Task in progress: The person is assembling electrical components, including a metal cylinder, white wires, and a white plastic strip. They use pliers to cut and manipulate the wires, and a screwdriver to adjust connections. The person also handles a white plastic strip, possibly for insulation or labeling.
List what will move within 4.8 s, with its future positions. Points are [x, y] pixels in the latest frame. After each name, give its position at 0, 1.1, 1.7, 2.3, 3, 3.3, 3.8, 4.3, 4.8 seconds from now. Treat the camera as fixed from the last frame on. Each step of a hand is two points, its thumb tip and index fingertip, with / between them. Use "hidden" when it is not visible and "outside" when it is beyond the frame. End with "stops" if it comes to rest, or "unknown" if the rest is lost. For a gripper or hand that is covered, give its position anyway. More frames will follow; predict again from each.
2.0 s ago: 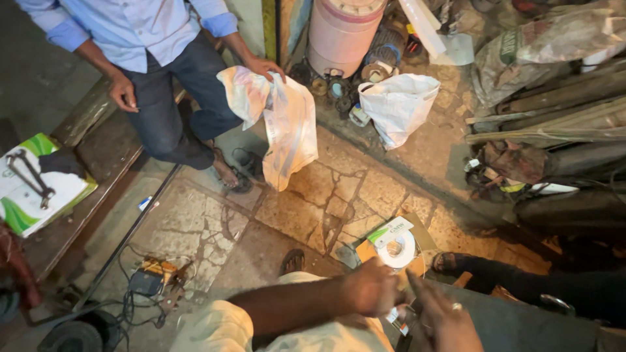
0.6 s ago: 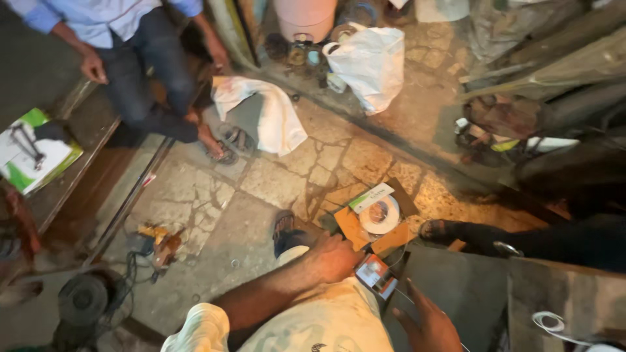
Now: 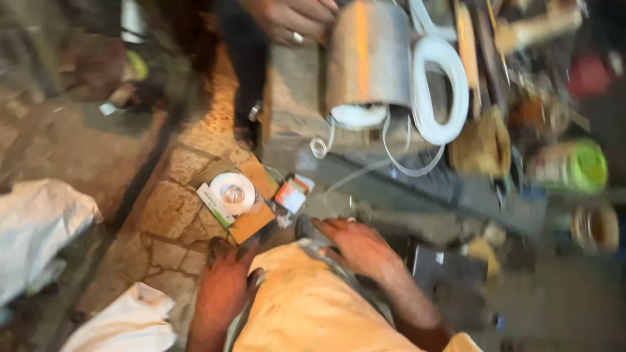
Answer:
shiny metal cylinder: [370, 59] [348, 67] [352, 65] [362, 53] [351, 58] [359, 51] [356, 63] stops
left hand: [261, 272]/[255, 244] [293, 75]/[297, 63] [315, 54]/[313, 43] [295, 85]/[311, 31] [324, 116]/[349, 56] [326, 113]/[358, 60] [280, 159]/[282, 142] [291, 213]/[287, 194] [337, 207]/[333, 184]
right hand: [322, 253]/[315, 220] [310, 97]/[320, 125] [378, 102]/[356, 123] [362, 102]/[364, 68] [382, 95]/[381, 62] [392, 115]/[402, 77] [456, 103]/[474, 92] [509, 179]/[506, 178] [481, 168]/[506, 158]

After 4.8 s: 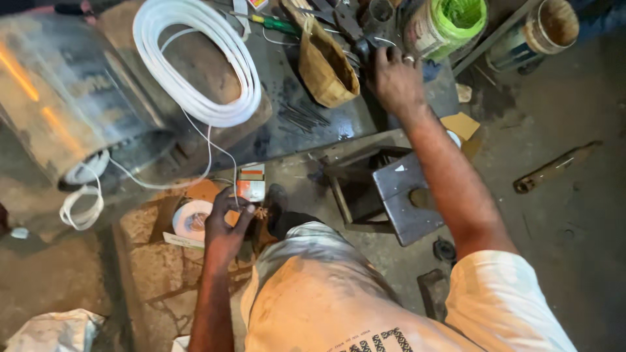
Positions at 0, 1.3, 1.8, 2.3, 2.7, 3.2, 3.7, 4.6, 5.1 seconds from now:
red and yellow handled pliers: hidden hidden hidden outside outside [424, 113] [323, 162] hidden hidden
left hand: [252, 208]/[236, 187] [246, 222]/[240, 218] unknown

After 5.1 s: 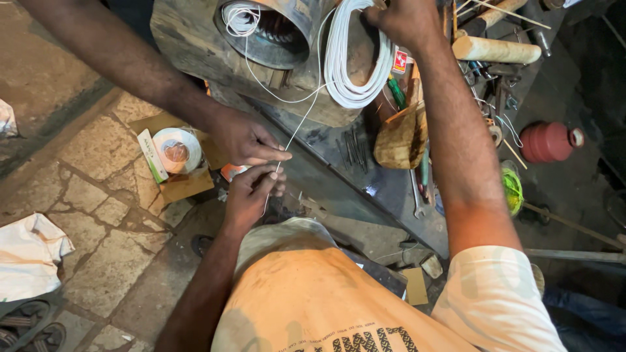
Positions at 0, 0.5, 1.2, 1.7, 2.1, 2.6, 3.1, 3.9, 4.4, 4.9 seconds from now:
red and yellow handled pliers: hidden [463, 24] [315, 176] [312, 173] [317, 172] [332, 214] [321, 256] [471, 177] [440, 124] [434, 122]
left hand: [275, 174]/[282, 171] [272, 177]/[279, 172] [280, 177]/[285, 173] [284, 175]/[289, 168] [234, 162]/[237, 155] [117, 140]/[118, 136] [158, 167]/[155, 148] [308, 192]/[313, 177] [378, 92]/[389, 62] [395, 80]/[399, 52]

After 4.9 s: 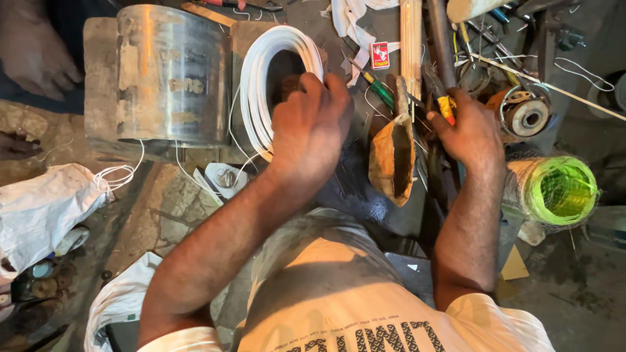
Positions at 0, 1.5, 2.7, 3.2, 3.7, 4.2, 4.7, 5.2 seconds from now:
shiny metal cylinder: [174, 76] [174, 76] [174, 76] [174, 76] [189, 105] [203, 125] [167, 126] [195, 116]
oval coil of white wire: [280, 94] [280, 91] [246, 121] stops
red and yellow handled pliers: [444, 104] [429, 106] [440, 86] [426, 106] stops
left hand: [341, 107]/[331, 76] [260, 112]/[257, 88] [260, 227]/[247, 220] [150, 145]/[114, 114] [174, 129]/[142, 82] [127, 124]/[131, 122] [142, 159]/[112, 116] [175, 162]/[122, 88]
right hand: [430, 116]/[450, 91] [416, 117]/[436, 93] [429, 106]/[450, 75] [367, 139]/[373, 100] [206, 130]/[212, 123] [263, 137]/[266, 129] [264, 253]/[255, 233] [234, 297]/[232, 250]

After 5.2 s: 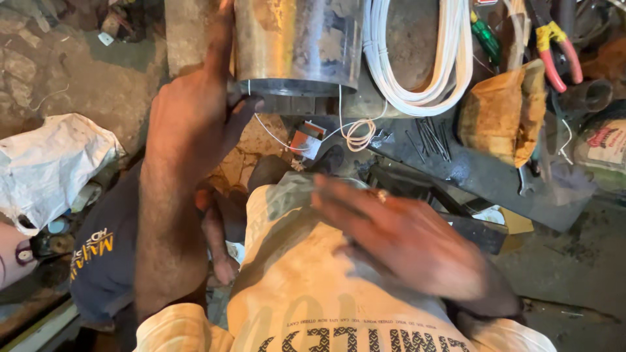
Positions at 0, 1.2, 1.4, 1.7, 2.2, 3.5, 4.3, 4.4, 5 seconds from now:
shiny metal cylinder: [298, 44] [291, 76] [298, 77] [293, 42] stops
white plastic strip: hidden hidden hidden hidden hidden outside outside outside [555, 188]
white plastic strip: hidden hidden hidden hidden hidden outside outside outside [556, 200]
left hand: [255, 104]/[213, 2] [235, 92]/[237, 20] [222, 86]/[236, 18] [219, 87]/[229, 7] [258, 185]/[255, 167] [260, 176]/[259, 152] [278, 158]/[276, 136] unknown
right hand: [336, 251]/[325, 203] [280, 169]/[294, 146] [303, 177]/[315, 158] [342, 193]/[354, 175] [434, 206]/[447, 196] outside outside outside [573, 228]/[590, 207]

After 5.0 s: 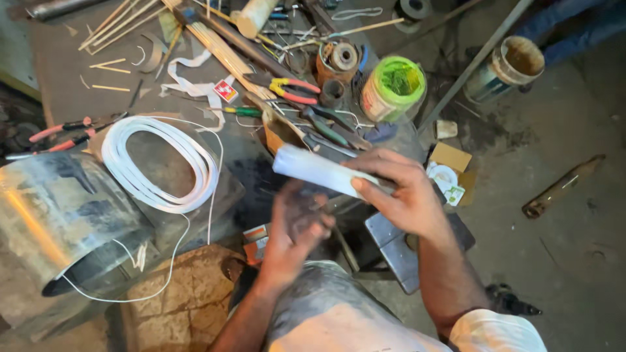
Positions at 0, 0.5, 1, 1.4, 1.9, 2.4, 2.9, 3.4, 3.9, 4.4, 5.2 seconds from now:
white plastic strip: [323, 171] [320, 201] [308, 235] [317, 269] [319, 255] [321, 271] [325, 281] [333, 319] [324, 320] [341, 340] [360, 331]
white plastic strip: [331, 176] [368, 211] [366, 235] [337, 265] [350, 231] [368, 231] [361, 243] [363, 263] [342, 236] [322, 251] [318, 268]
left hand: [318, 231]/[303, 192] [278, 211]/[286, 208] [267, 238]/[273, 241] [275, 265]/[276, 264] [282, 255]/[282, 243] [281, 260]/[283, 253] [288, 264]/[288, 258] [299, 285]/[298, 276] [288, 290]/[286, 279] [297, 302]/[304, 287] [307, 297]/[312, 284]
right hand: [355, 182]/[349, 163] [400, 211]/[399, 194] [399, 237]/[402, 220] [388, 266]/[392, 250] [409, 229]/[410, 220] [430, 220]/[431, 213] [426, 224]/[429, 220] [420, 228]/[427, 225] [405, 260]/[409, 263] [386, 277]/[396, 274] [385, 298]/[387, 289]

